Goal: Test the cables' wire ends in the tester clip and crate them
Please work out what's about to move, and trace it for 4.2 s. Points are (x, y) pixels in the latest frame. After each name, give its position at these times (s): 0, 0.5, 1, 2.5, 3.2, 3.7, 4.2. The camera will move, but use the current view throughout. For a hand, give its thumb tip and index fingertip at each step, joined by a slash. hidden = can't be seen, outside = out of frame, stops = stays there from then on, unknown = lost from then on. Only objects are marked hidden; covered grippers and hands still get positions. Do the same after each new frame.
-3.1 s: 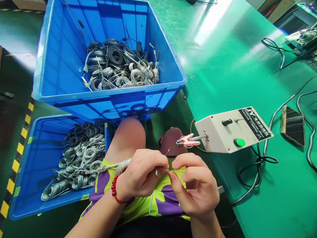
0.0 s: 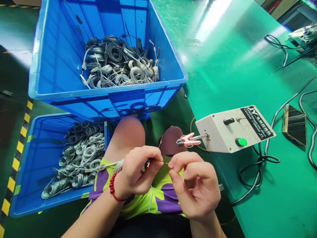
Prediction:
coiled silver cable with colored wire ends: (119, 166) (121, 165) (121, 164) (126, 160) (136, 152) (134, 154) (132, 156)
left hand: (161, 162)/(162, 165) (167, 168)/(166, 169) (169, 170)/(167, 170) (163, 151)/(165, 150) (170, 147)/(173, 143) stops
right hand: (173, 174)/(183, 181) (170, 173)/(181, 178) (170, 173)/(179, 182) (198, 150)/(182, 148) (200, 140)/(189, 136) (204, 138)/(188, 135) (186, 146)/(181, 132)

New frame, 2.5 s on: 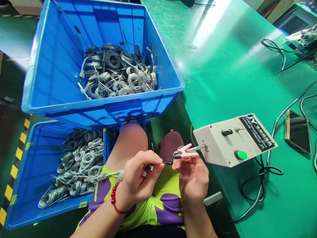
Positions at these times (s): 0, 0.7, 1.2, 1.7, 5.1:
coiled silver cable with colored wire ends: (120, 176) (131, 167) (130, 168) (127, 171) (142, 173)
left hand: (160, 165)/(162, 165) (167, 159)/(170, 156) stops
right hand: (196, 163)/(179, 160) (198, 154)/(186, 148) (202, 151)/(185, 147) (184, 158)/(179, 142) (182, 180)/(178, 177)

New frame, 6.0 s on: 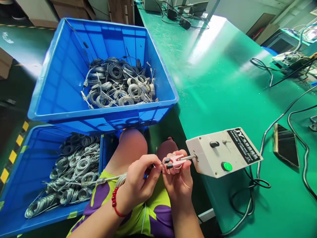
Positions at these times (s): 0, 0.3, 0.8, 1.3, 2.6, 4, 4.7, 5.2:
coiled silver cable with colored wire ends: (121, 179) (122, 179) (122, 180) (120, 181) (102, 187) (112, 185) (121, 179) (123, 178)
left hand: (157, 165)/(161, 167) (160, 165)/(163, 166) (159, 167)/(162, 168) (158, 166)/(162, 169) (134, 199)/(142, 195) (151, 168)/(156, 166) (157, 164)/(161, 162) (160, 164)/(164, 165)
right hand: (188, 160)/(179, 156) (188, 160)/(178, 154) (188, 161)/(177, 154) (193, 169)/(165, 154) (145, 183)/(140, 184) (187, 159)/(169, 174) (186, 160)/(178, 159) (186, 161)/(175, 161)

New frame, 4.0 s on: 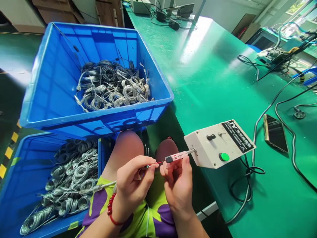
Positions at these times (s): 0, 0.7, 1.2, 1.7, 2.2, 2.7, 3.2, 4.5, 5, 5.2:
coiled silver cable with colored wire ends: (114, 186) (123, 179) (125, 178) (123, 181) (117, 186) (119, 187) (120, 188) (115, 182) (120, 176) (121, 174)
left hand: (153, 166)/(157, 163) (158, 161)/(162, 159) (161, 161)/(165, 162) (160, 166)/(165, 162) (153, 169)/(156, 167) (158, 182)/(163, 183) (161, 194)/(166, 197) (155, 180)/(159, 179) (156, 166)/(159, 164) (157, 164)/(160, 163)
right hand: (187, 154)/(171, 170) (185, 155)/(177, 155) (186, 156)/(175, 157) (185, 158)/(175, 159) (179, 172)/(168, 176) (162, 180)/(160, 179) (163, 177)/(162, 181) (172, 182)/(168, 182) (187, 159)/(171, 166) (186, 158)/(172, 160)

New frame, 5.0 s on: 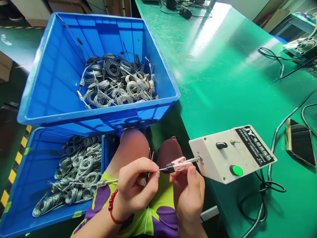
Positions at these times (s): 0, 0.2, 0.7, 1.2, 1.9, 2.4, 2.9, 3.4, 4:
coiled silver cable with colored wire ends: (115, 182) (116, 180) (120, 182) (120, 185) (115, 189) (117, 190) (115, 186) (120, 184) (119, 186)
left hand: (155, 172)/(158, 172) (157, 170)/(160, 171) (161, 169)/(164, 170) (160, 171)/(163, 170) (157, 190)/(162, 193) (159, 211)/(163, 210) (154, 174)/(158, 172) (161, 168)/(164, 168) (161, 169)/(164, 171)
right hand: (190, 166)/(172, 173) (189, 166)/(173, 167) (188, 162)/(174, 156) (191, 165)/(180, 173) (168, 191)/(167, 188) (170, 183)/(165, 184) (192, 161)/(176, 154) (187, 161)/(177, 154) (189, 164)/(177, 149)

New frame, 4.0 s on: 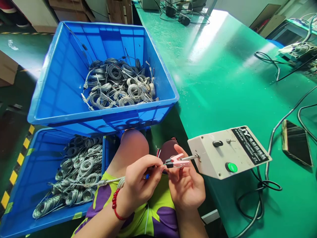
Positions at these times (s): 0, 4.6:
left hand: (161, 167)/(163, 168) (130, 98)/(130, 93)
right hand: (188, 163)/(176, 148) (181, 154)/(168, 141)

